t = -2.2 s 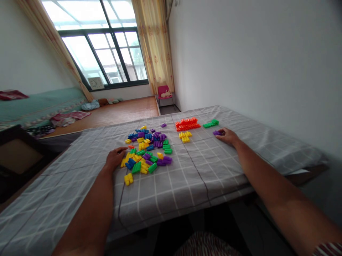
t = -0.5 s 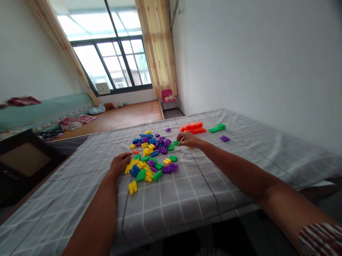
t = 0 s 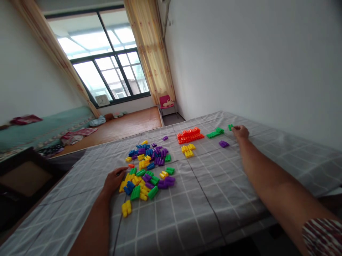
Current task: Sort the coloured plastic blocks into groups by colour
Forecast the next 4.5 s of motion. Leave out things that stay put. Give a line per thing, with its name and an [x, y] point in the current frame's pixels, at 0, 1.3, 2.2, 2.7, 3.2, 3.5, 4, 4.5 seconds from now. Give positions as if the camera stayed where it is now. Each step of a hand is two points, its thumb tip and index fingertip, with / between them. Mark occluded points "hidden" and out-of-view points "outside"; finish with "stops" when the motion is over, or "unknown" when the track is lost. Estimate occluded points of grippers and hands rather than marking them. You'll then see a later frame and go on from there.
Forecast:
green block: hidden hidden hidden hidden hidden hidden [137, 170] [225, 123]

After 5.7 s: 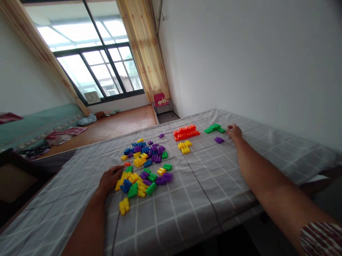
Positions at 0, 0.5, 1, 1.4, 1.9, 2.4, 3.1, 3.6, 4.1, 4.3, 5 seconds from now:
green block: [165, 155] [165, 155] [187, 136] [204, 121] [221, 128] stops
purple block: hidden hidden hidden [163, 150] [163, 150] [163, 150] [163, 150] [164, 152] [225, 130] [226, 136] [224, 137]
right hand: [227, 130]/[227, 127] [193, 131]/[190, 128] unknown

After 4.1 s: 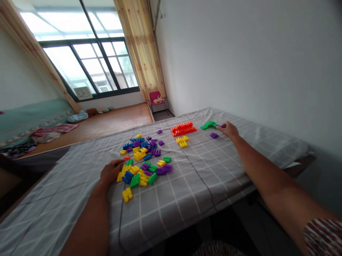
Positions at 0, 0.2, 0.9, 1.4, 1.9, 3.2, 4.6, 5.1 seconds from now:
purple block: [219, 127] [221, 131] [218, 133] [220, 135] stops
right hand: [216, 127]/[221, 128] [218, 132]/[224, 133] [212, 136]/[215, 131] [223, 125]/[224, 126] [214, 129]/[218, 125] [156, 158]/[156, 159] [143, 147]/[138, 142] [139, 147]/[137, 143]

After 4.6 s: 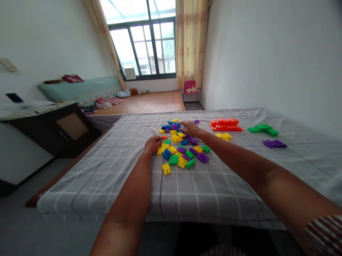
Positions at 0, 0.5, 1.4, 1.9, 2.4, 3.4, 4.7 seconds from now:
purple block: hidden hidden [190, 132] [212, 130] [294, 139] [282, 141] [279, 141]
right hand: [181, 129]/[177, 124] [177, 129]/[175, 125] [190, 136]/[188, 135] [213, 130]/[212, 127] [296, 138]/[298, 139] [287, 141]/[288, 143] [283, 141]/[283, 142]

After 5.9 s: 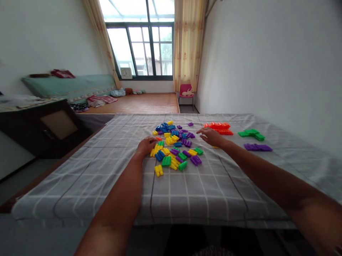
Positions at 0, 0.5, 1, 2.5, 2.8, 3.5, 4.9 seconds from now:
purple block: hidden [199, 130] [285, 146] [272, 147] stops
purple block: [184, 136] [184, 136] [184, 136] [184, 136] [181, 135] [206, 133] [263, 136]
right hand: [201, 136]/[196, 134] [196, 135]/[196, 130] [277, 142]/[282, 143] [196, 142]/[193, 139] [180, 139]/[177, 135] [208, 136]/[205, 129] [261, 138]/[257, 133]

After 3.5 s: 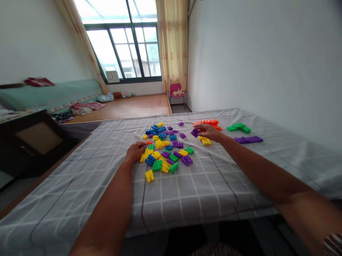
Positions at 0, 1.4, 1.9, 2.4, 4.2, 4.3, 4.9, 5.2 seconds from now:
purple block: [196, 132] [250, 129] [251, 137] [246, 137] stops
purple block: hidden hidden hidden [176, 154] [249, 123] [249, 125] [251, 136] [254, 137]
right hand: [198, 135]/[194, 128] [246, 132]/[243, 127] [246, 140]/[244, 135] unknown

